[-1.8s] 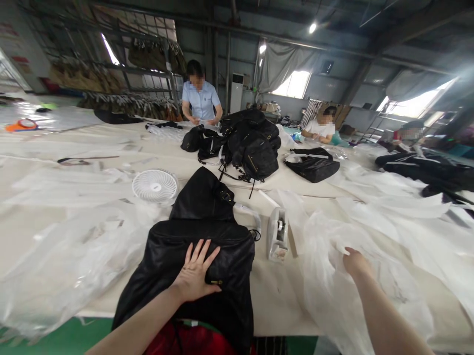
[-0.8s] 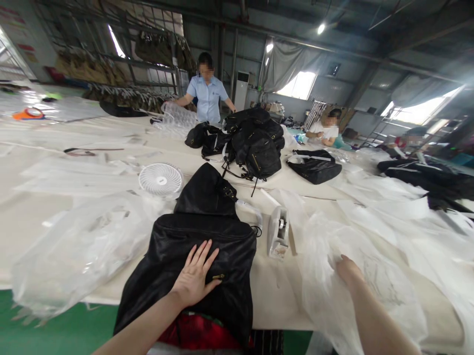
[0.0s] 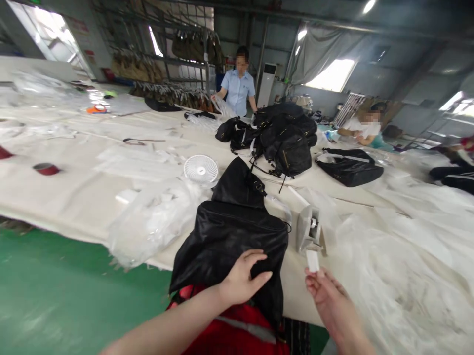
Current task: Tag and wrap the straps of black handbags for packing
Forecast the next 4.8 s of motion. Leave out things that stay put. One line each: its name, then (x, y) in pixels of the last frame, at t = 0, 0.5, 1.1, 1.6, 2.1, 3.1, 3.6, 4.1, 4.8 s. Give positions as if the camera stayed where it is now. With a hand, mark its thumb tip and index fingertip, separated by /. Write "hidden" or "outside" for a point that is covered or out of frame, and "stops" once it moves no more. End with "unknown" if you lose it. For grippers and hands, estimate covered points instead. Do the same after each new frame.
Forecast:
small white wrapping paper: (313, 260) (243, 283) (244, 266) (252, 272) (254, 271) (249, 270) stops
left hand: (266, 275)/(266, 259) (246, 275)/(242, 280) (240, 264)/(242, 268) (250, 269)/(251, 276) (253, 268)/(254, 275) (249, 271)/(251, 275) (248, 268)/(251, 274) (249, 285)/(252, 270) (255, 270)/(248, 275)
right hand: (318, 272)/(312, 270) (250, 282)/(243, 288) (253, 269)/(256, 275) (260, 272)/(256, 274) (257, 278)/(253, 277) (252, 272)/(252, 283) (250, 269)/(248, 278) (254, 270)/(254, 283) (308, 248)/(306, 248)

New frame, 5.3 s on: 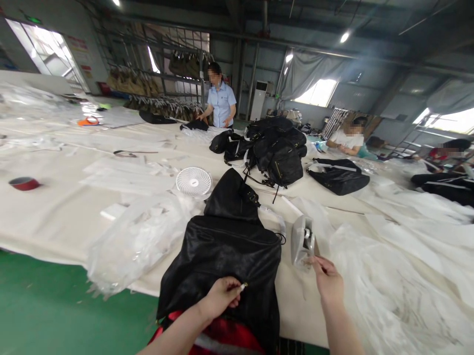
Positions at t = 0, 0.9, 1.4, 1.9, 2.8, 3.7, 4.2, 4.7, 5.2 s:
piece of clear tape: (310, 259) (247, 291) hidden hidden hidden hidden hidden hidden hidden
left hand: (246, 288)/(241, 293) (237, 293)/(244, 283) (239, 293)/(244, 295) (240, 297)/(245, 297) (238, 292)/(244, 290) (231, 277)/(239, 275) (233, 278)/(241, 275) (235, 283)/(247, 279) (244, 284)/(244, 279)
right hand: (310, 259)/(310, 260) (250, 290)/(248, 295) (243, 297)/(241, 304) (242, 294)/(244, 305) (244, 293)/(244, 304) (238, 290)/(237, 305) (243, 299)/(239, 305) (237, 293)/(234, 298) (246, 293)/(242, 301)

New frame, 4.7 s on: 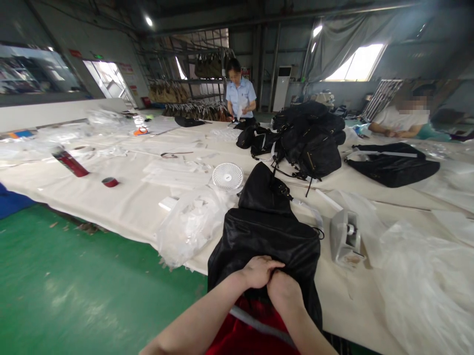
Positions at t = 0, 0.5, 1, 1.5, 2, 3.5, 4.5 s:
left hand: (273, 270)/(285, 267) (283, 272)/(282, 267) (286, 279)/(282, 270) (284, 276)/(282, 273) (286, 276)/(281, 270) (274, 289)/(277, 265) (243, 271)/(240, 249)
right hand: (276, 279)/(273, 283) (285, 280)/(281, 287) (285, 278)/(280, 284) (287, 272)/(283, 281) (292, 282)/(288, 278) (290, 282)/(288, 271) (283, 271)/(273, 271)

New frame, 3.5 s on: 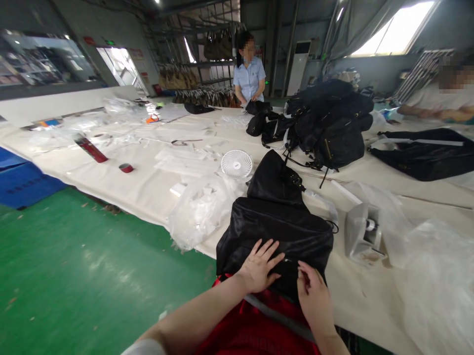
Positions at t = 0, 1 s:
left hand: (280, 278)/(285, 255) (250, 259)/(247, 237)
right hand: (297, 273)/(295, 263) (291, 261)/(281, 261)

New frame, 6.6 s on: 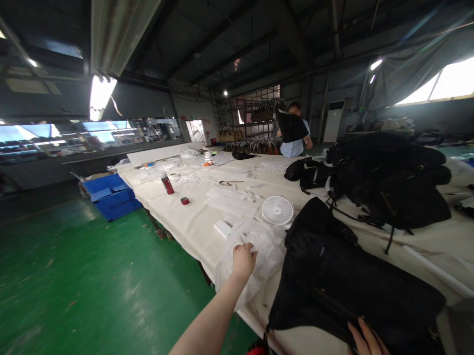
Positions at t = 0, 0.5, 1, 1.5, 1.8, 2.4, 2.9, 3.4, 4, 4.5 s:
long translucent white sleeve: (248, 247) (302, 322) outside outside outside outside (293, 344) (292, 343) outside outside
left hand: (254, 252)/(255, 249) (307, 334)/(299, 342) (317, 337)/(312, 344) (305, 326)/(299, 340) (311, 340)/(306, 352) outside (303, 353)/(291, 350) (301, 352)/(290, 348) outside outside

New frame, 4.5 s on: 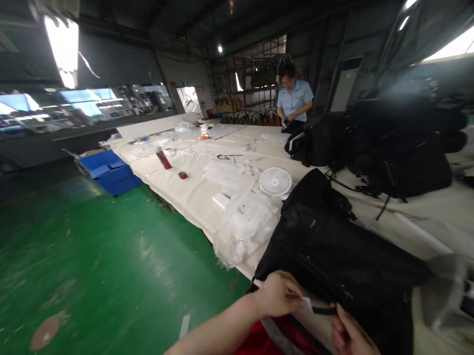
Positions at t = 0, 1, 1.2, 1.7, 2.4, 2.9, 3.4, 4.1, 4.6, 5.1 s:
long translucent white sleeve: (296, 301) (299, 328) (304, 327) (306, 314) (313, 325) (314, 327) (309, 341) (307, 321) (307, 324) (326, 297)
left hand: (308, 308)/(305, 303) (337, 302)/(330, 303) (338, 298)/(333, 302) (343, 297)/(333, 298) (342, 286)/(339, 292) (337, 288)/(334, 299) (338, 294)/(335, 295) (338, 306)/(342, 307) (340, 297)/(336, 309) (335, 297)/(332, 306)
right hand: (337, 310)/(331, 310) (354, 308)/(345, 293) (355, 307)/(343, 294) (357, 307)/(355, 287) (344, 291)/(340, 299) (342, 291)/(340, 300) (338, 292)/(339, 303) (343, 286)/(347, 308) (338, 285)/(343, 306) outside/(470, 322)

